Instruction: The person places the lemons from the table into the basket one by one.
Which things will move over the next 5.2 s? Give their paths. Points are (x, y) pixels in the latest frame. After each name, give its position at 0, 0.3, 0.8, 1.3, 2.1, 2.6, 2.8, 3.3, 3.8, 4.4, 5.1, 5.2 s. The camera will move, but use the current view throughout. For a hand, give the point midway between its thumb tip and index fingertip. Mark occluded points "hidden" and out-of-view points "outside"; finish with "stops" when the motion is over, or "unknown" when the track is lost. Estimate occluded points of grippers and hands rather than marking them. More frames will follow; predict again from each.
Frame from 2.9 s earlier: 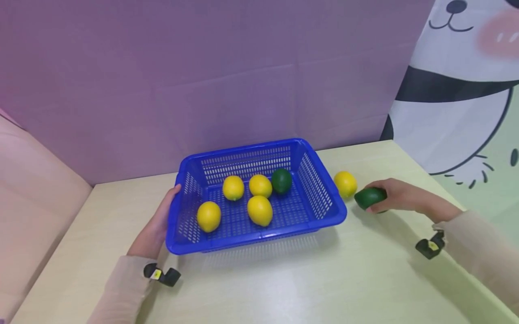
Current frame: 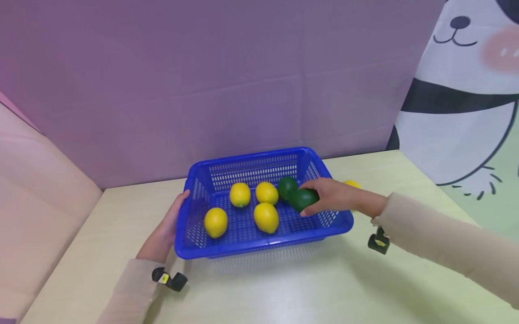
dark green lime: (303, 200) (300, 206) (297, 218) (297, 221) (299, 222) (305, 223) stops
right hand: (300, 205) (298, 211) (297, 221) (297, 224) (297, 221) (300, 195) (315, 177) (349, 163) (351, 174) (350, 180) (351, 187) (351, 188)

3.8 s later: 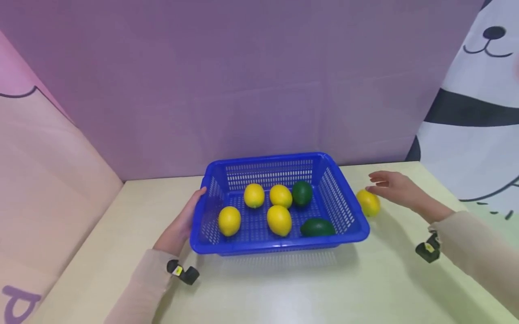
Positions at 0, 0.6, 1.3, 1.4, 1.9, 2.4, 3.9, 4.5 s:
yellow lemon: (367, 202) (367, 202) (366, 200) (366, 200) (366, 199) (367, 197) (367, 166) (348, 158)
right hand: (367, 182) (366, 188) (366, 196) (366, 196) (366, 196) (366, 194) (356, 162) (339, 154)

